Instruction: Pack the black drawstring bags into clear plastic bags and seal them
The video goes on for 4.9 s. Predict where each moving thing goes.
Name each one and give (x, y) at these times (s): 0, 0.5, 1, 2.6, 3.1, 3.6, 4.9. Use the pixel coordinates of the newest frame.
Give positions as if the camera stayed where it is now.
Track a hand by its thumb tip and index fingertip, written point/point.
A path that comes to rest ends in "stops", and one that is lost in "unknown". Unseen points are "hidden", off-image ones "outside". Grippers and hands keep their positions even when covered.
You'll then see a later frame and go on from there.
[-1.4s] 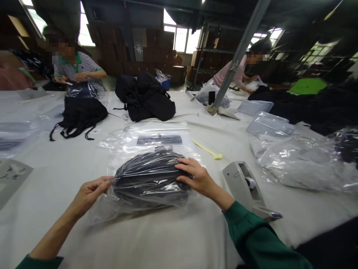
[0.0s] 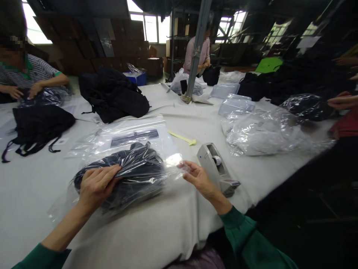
black bag packed in clear plastic: (120, 179) (122, 178) (118, 178) hidden hidden hidden (108, 184)
piece of clear tape: hidden hidden hidden hidden hidden (235, 194) (129, 168)
right hand: (187, 172)/(182, 162) (159, 184)/(162, 161) (150, 173)/(156, 165) (232, 178)/(230, 182) (229, 179)/(230, 185) (238, 198)/(239, 204) (134, 172)/(139, 171)

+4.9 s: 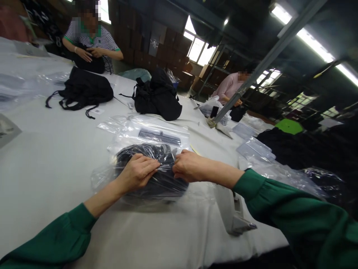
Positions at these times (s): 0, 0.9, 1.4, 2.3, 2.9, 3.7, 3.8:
black bag packed in clear plastic: (151, 174) (151, 172) (152, 172) (156, 170) (156, 168) (159, 167) (159, 166)
left hand: (154, 169)/(161, 165) (155, 168)/(161, 165) (155, 168)/(161, 164) (161, 176)/(174, 174) (156, 171)/(170, 169) (128, 162)/(127, 162) (127, 160)/(126, 162)
right hand: (177, 175)/(181, 176) (189, 183)/(177, 174) (188, 184)/(177, 170) (199, 156)/(188, 155) (178, 167)/(179, 167) (178, 155)/(176, 159) (180, 152)/(177, 156)

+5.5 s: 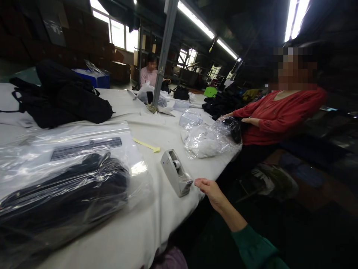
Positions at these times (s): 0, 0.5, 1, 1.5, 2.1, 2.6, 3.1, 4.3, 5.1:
black bag packed in clear plastic: hidden hidden (70, 199) (49, 209) (53, 201) (59, 194) (76, 192) (76, 221) (84, 223)
piece of clear tape: (192, 182) (189, 187) (163, 187) outside (5, 198) hidden hidden hidden hidden
right hand: (194, 182)/(193, 184) (192, 187)/(191, 191) (158, 190)/(158, 187) outside/(14, 210) (9, 204)/(20, 196) (27, 202)/(20, 192) (87, 191)/(80, 169) (134, 233)/(124, 191) (146, 168)/(148, 165)

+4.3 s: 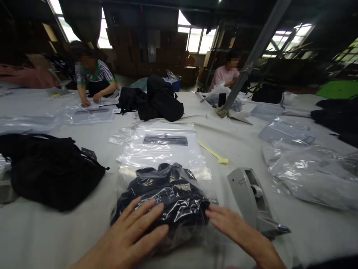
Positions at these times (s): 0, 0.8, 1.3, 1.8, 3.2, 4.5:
black bag packed in clear plastic: (162, 205) (159, 206) (156, 208) (159, 202) (170, 185) (170, 185)
yellow-backed barcode label strip: (210, 151) (210, 151) (210, 151) (210, 151) (197, 141) (217, 154)
left hand: (143, 244)/(163, 226) (91, 213)/(105, 202) (120, 180)/(118, 182) (131, 188)/(139, 180) (199, 125)/(192, 129) (227, 150)/(226, 143)
right hand: (215, 260)/(209, 206) (218, 184)/(216, 181) (201, 181)/(200, 190) (182, 178)/(173, 176) (202, 153)/(199, 155) (234, 149)/(231, 145)

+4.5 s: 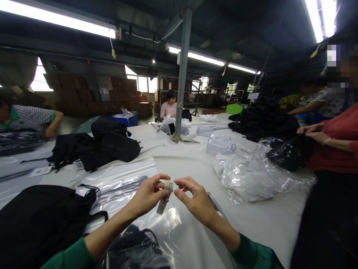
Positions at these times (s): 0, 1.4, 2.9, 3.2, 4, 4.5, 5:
black bag packed in clear plastic: (134, 250) (134, 250) (134, 250) (134, 250) outside outside outside
yellow-backed barcode label strip: (164, 198) (192, 213) (173, 211) stops
white barcode sticker: hidden (200, 189) (182, 202) (153, 213) (117, 228) (92, 248) (95, 253)
left hand: (171, 192)/(170, 181) (185, 189)/(187, 184) (153, 180)/(156, 177) (87, 228)/(101, 216) outside outside outside/(94, 248)
right hand: (176, 189)/(174, 183) (204, 188)/(203, 192) (188, 199)/(188, 208) (159, 208)/(160, 217) (122, 226)/(125, 228) (101, 236)/(106, 241) (106, 244)/(113, 249)

